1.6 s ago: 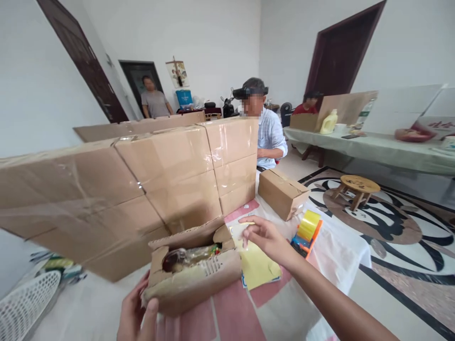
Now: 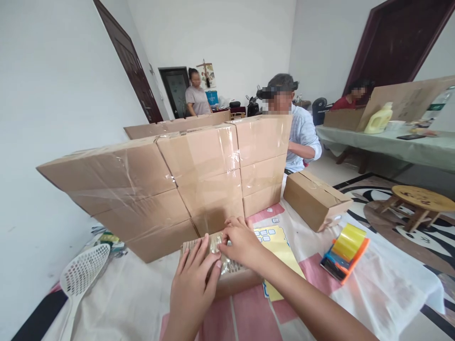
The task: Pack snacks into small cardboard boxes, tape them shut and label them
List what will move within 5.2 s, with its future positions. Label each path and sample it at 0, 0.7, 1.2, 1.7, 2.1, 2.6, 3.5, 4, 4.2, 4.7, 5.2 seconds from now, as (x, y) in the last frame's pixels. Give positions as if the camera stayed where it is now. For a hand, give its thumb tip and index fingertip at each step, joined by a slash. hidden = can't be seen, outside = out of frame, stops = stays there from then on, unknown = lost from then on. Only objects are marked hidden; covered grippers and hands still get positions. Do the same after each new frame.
small cardboard box with shiny taped top: (224, 267) (225, 267) (247, 268) outside outside outside outside (356, 228) (320, 201) (309, 191) (309, 191)
sealed small cardboard box: (316, 200) (316, 200) (316, 200) (316, 200) (316, 200) (316, 200) (316, 200) (316, 200) (293, 171) (288, 165) (288, 165)
tape dispenser with yellow tape: (346, 252) (346, 252) (346, 252) (346, 252) (346, 252) (346, 252) (353, 245) (213, 277) (215, 267) (218, 245) (311, 229)
yellow label sheet with few labels: (279, 260) (279, 260) (279, 260) (367, 282) (334, 275) (316, 252) (266, 266) stops
left hand: (216, 263)/(220, 258) (213, 272)/(224, 256) (198, 244)/(196, 224) (382, 267)/(344, 227) (332, 252)/(311, 230) (293, 246)/(294, 234) (368, 261)/(348, 235) (231, 286)/(213, 268) unknown
right hand: (220, 245)/(224, 241) (264, 313)/(252, 235) outside/(298, 267) unknown

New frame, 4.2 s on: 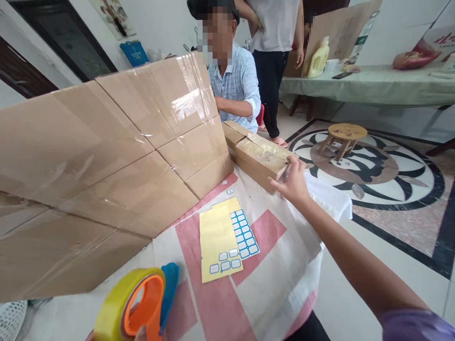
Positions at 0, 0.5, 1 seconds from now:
small cardboard box with shiny taped top: (262, 161) (252, 153) (252, 153)
tape dispenser with yellow tape: (162, 270) (159, 244) (257, 192)
right hand: (268, 180)/(286, 155) (275, 168)/(284, 158) (285, 165)/(291, 161)

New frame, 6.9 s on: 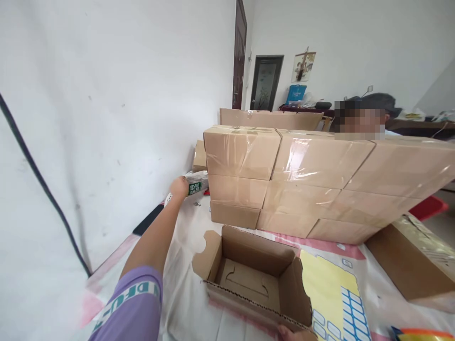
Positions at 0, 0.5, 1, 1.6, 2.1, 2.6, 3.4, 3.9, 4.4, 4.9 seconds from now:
plain small cardboard box: hidden (257, 280) (257, 306) (258, 295) (259, 288) (265, 285) (270, 290) (289, 286) (286, 297) (261, 294)
clear and green snack packet: (196, 185) (153, 192) (270, 261) (251, 287) (246, 274) (246, 274) hidden hidden hidden hidden
left hand: (191, 180)/(186, 180) (119, 177)/(120, 184) (247, 238)/(244, 241) (235, 274)/(241, 275) (201, 312)/(204, 257) (228, 262)/(219, 241) (262, 314)/(270, 276) unknown

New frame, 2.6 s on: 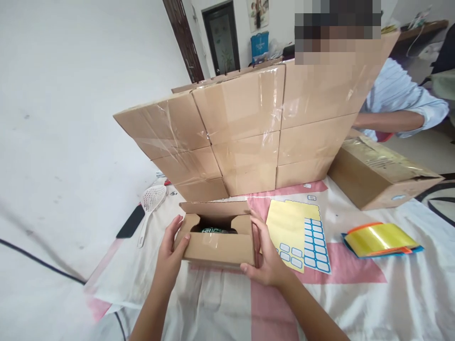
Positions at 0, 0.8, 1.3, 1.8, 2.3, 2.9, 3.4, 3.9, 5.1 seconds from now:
plain small cardboard box: (217, 238) (215, 241) (224, 231) (219, 240) (219, 247) (217, 247) (221, 252) stops
tape dispenser with yellow tape: (380, 241) (380, 241) (380, 241) (380, 241) (380, 241) (381, 232) (377, 247) (365, 335) hidden
left hand: (187, 232)/(180, 217) (222, 261)/(220, 230) unknown
right hand: (238, 265)/(247, 219) (246, 252)/(241, 230) (246, 264)/(238, 237) (246, 259)/(240, 234) (389, 244)/(375, 243) (371, 234)/(377, 242) (452, 264)/(394, 253) outside unknown

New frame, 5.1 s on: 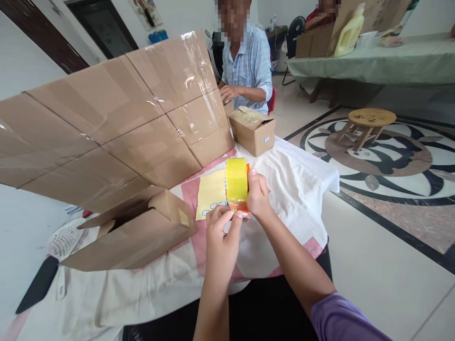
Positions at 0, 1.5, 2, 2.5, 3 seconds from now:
tape dispenser with yellow tape: hidden (239, 206) (246, 193) (239, 206) (256, 177)
left hand: (240, 212)/(246, 219) (240, 246)/(241, 261) (249, 251)/(251, 268) (232, 244)/(234, 258) (197, 226)/(200, 220)

